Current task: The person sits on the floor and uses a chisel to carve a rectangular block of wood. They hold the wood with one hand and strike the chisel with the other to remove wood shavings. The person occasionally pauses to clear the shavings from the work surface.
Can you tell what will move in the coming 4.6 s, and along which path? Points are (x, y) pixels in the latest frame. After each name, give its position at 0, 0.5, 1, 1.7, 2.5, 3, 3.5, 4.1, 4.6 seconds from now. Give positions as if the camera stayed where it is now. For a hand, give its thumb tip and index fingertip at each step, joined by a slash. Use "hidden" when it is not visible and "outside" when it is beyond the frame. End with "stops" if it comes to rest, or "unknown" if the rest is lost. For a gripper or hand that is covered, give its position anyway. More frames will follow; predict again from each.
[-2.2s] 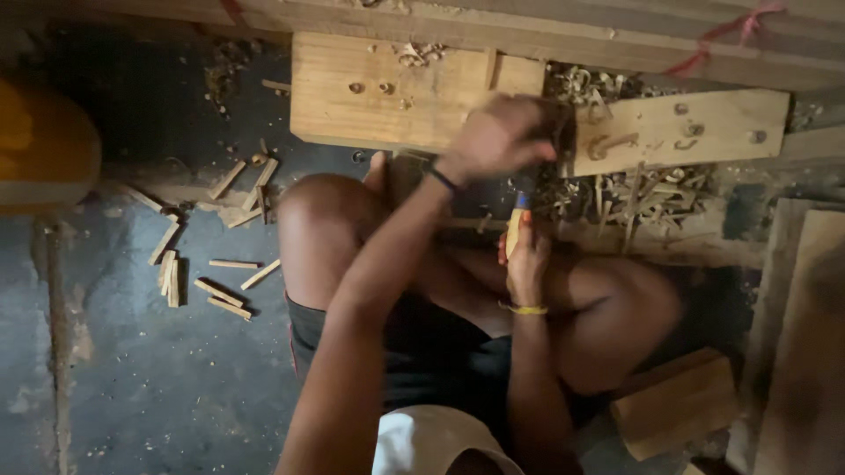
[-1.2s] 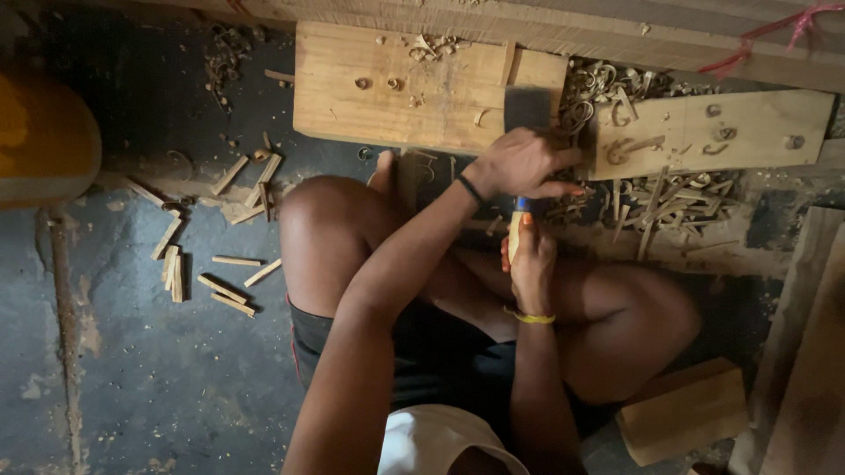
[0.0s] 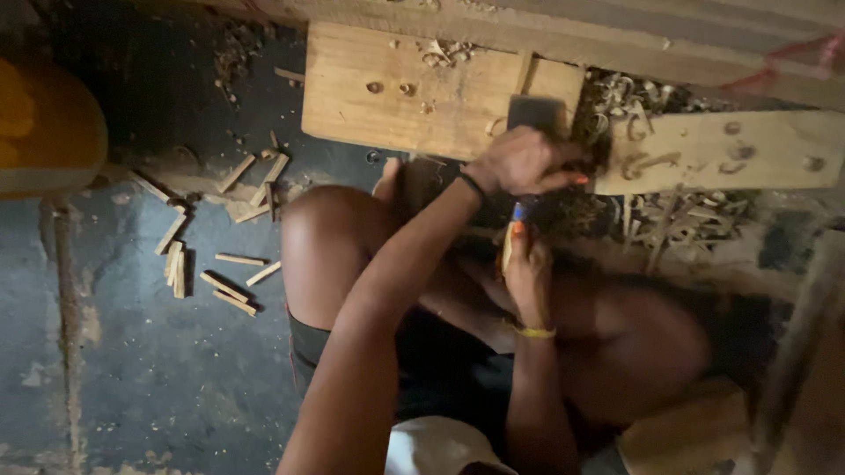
wide-bladed chisel with yellow handle: (523, 193) (523, 172) (521, 168) (519, 168) (540, 169) (525, 160) (518, 154) (555, 159) (541, 179)
left hand: (578, 180)/(585, 148) (576, 164)/(576, 149) (575, 174)/(553, 153) (575, 160)/(590, 107) (597, 155)/(599, 132) (568, 144)/(573, 131) (558, 136)/(560, 127) (545, 127)/(551, 95) (520, 108)/(525, 76)
right hand: (519, 230)/(508, 236) (518, 201)/(511, 232) (518, 204)/(508, 224) (514, 201)/(503, 219) (544, 195)/(522, 206) (527, 196)/(512, 221) (513, 184)/(499, 209) (559, 193)/(529, 202) (526, 213)/(516, 223)

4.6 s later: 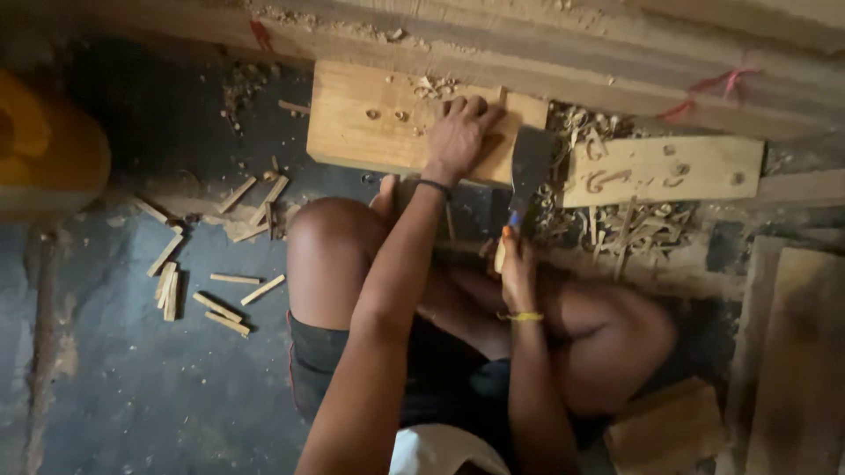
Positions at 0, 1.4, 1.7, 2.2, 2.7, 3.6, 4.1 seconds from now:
wide-bladed chisel with yellow handle: (520, 201) (522, 210) (521, 209) (519, 208) (525, 182) (558, 210) (553, 209)
left hand: (501, 137)/(504, 111) (574, 200)/(574, 176) (573, 200)/(568, 179) (570, 192)/(553, 179) (583, 155)/(550, 148) (506, 133)/(502, 97) (516, 136)/(514, 110)
right hand: (508, 231)/(500, 241) (528, 241)/(514, 246) (528, 238)/(514, 245) (520, 242)/(508, 256) (523, 210)/(517, 223) (561, 239)/(539, 245) (555, 238)/(535, 244)

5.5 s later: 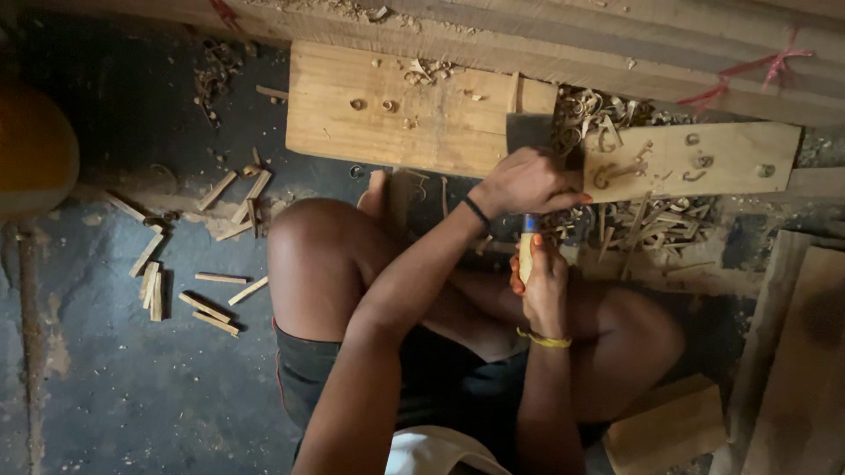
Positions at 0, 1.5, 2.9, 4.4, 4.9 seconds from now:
wide-bladed chisel with yellow handle: (531, 206) (556, 212) (538, 207) (509, 203) (516, 185)
small wooden stick: (514, 92) (499, 109) (497, 106) (472, 125) (472, 125)
left hand: (586, 204)/(569, 193) (501, 139)/(498, 108) (501, 128)/(496, 80) (559, 187)/(554, 178) (564, 168)/(556, 150)
right hand: (540, 236)/(521, 245) (558, 244)/(534, 249) (540, 242)/(521, 252) (506, 232)/(493, 254) (521, 206)/(503, 215)

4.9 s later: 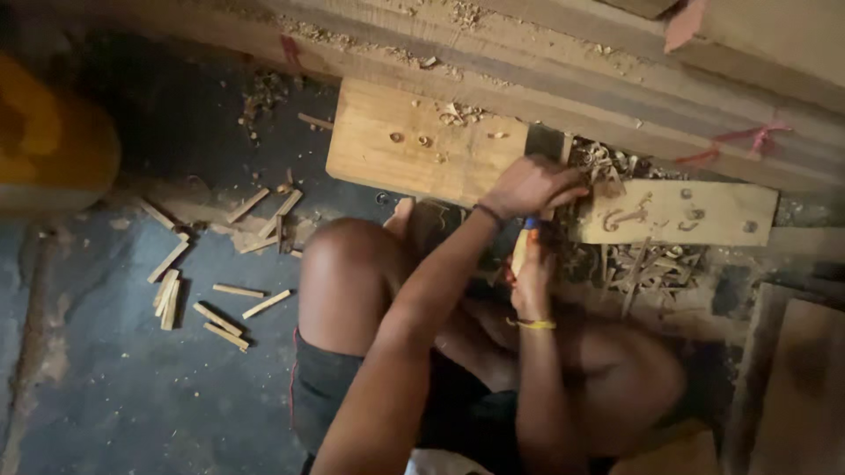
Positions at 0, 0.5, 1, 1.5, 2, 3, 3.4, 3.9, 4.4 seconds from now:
wide-bladed chisel with yellow handle: (533, 211) (596, 261) (608, 264) (590, 267) (516, 241) (572, 314) (531, 273) (542, 248) (543, 243)
small wooden stick: (566, 149) (579, 137) (628, 213) (666, 273) outside hidden hidden hidden hidden
small wooden stick: (238, 290) (238, 290) (238, 290) (238, 290) (238, 290) (238, 290) (238, 290) (203, 303) (204, 269)
left hand: (581, 196)/(573, 179) (525, 159)/(508, 122) (529, 151)/(523, 139) (538, 228)/(543, 221) (642, 252)/(638, 243) (414, 349)/(412, 338) (207, 359)/(191, 351) (187, 341)/(178, 321) (198, 301)/(188, 291)
right hand: (536, 232)/(518, 240) (586, 290)/(567, 294) (595, 298)/(573, 300) (572, 291)/(555, 297) (508, 278)/(510, 280) (545, 336)/(550, 340) (511, 305)/(534, 304) (521, 278)/(538, 282) (524, 277)/(545, 280)

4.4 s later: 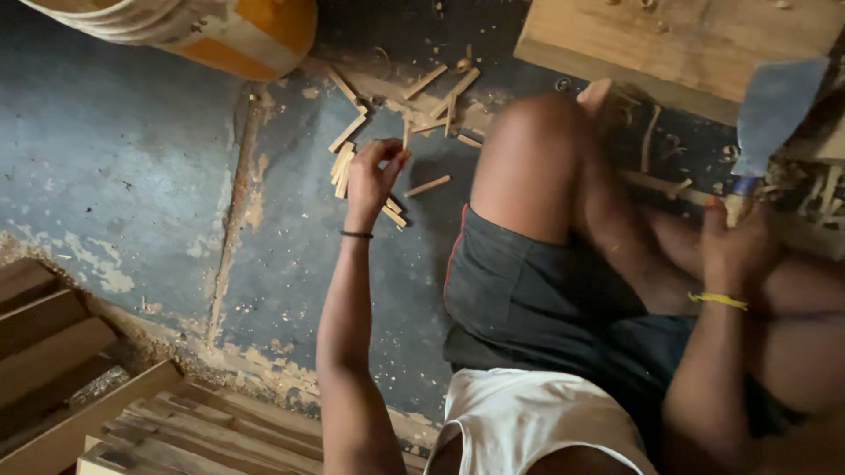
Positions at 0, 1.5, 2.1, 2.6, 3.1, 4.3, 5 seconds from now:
wide-bladed chisel with yellow handle: (750, 169) (732, 160) (732, 155) (730, 159) (738, 161) (722, 165) (730, 168)
small wooden stick: (407, 136) (756, 47) (712, 3) (725, 9) (733, 23) (730, 12) (787, 9)
left hand: (404, 156)/(398, 147) (751, 66)/(738, 55) (698, 9)/(684, 13) (717, 31)/(692, 28) (691, 4)/outside (716, 25)/(680, 30) (773, 55)/(748, 48)
right hand: (713, 205)/(737, 213) (704, 192)/(713, 207) (706, 193)/(710, 208) (704, 193)/(710, 207) (709, 193)/(709, 212) (696, 199)/(701, 213) (718, 211)/(710, 209)

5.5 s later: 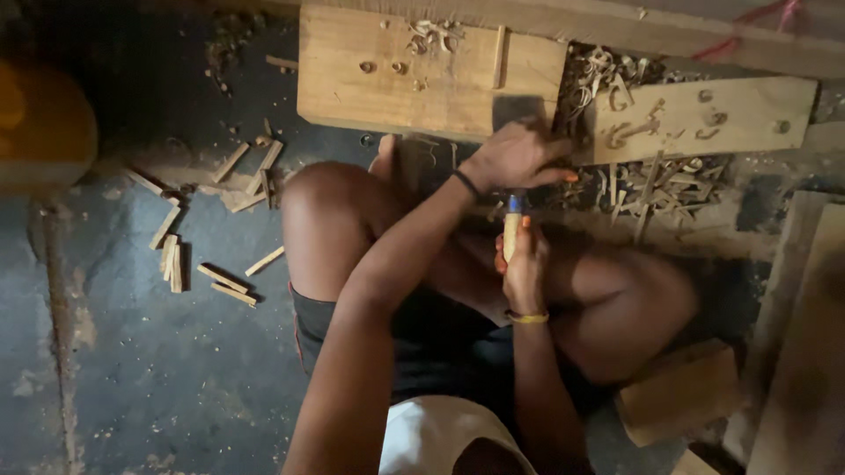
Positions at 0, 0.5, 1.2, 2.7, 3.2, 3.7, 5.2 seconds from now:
wide-bladed chisel with yellow handle: (515, 187) (518, 181) (513, 176) (499, 139) (586, 182) (545, 185) (523, 184)
small wooden stick: (499, 57) (499, 57) (499, 57) hidden (485, 70) (493, 72) (501, 59)
left hand: (570, 182)/(567, 151) (571, 184)/(567, 158) (565, 167)/(533, 159) (541, 143)/(531, 123) (492, 110)/(482, 68) (502, 111)/(502, 84) (575, 172)/(563, 161)
right hand: (529, 220)/(509, 229) (533, 215)/(510, 224) (517, 211)/(499, 226) (509, 165)/(493, 180) (593, 209)/(562, 215) (552, 211)/(530, 219) (530, 216)/(513, 229)

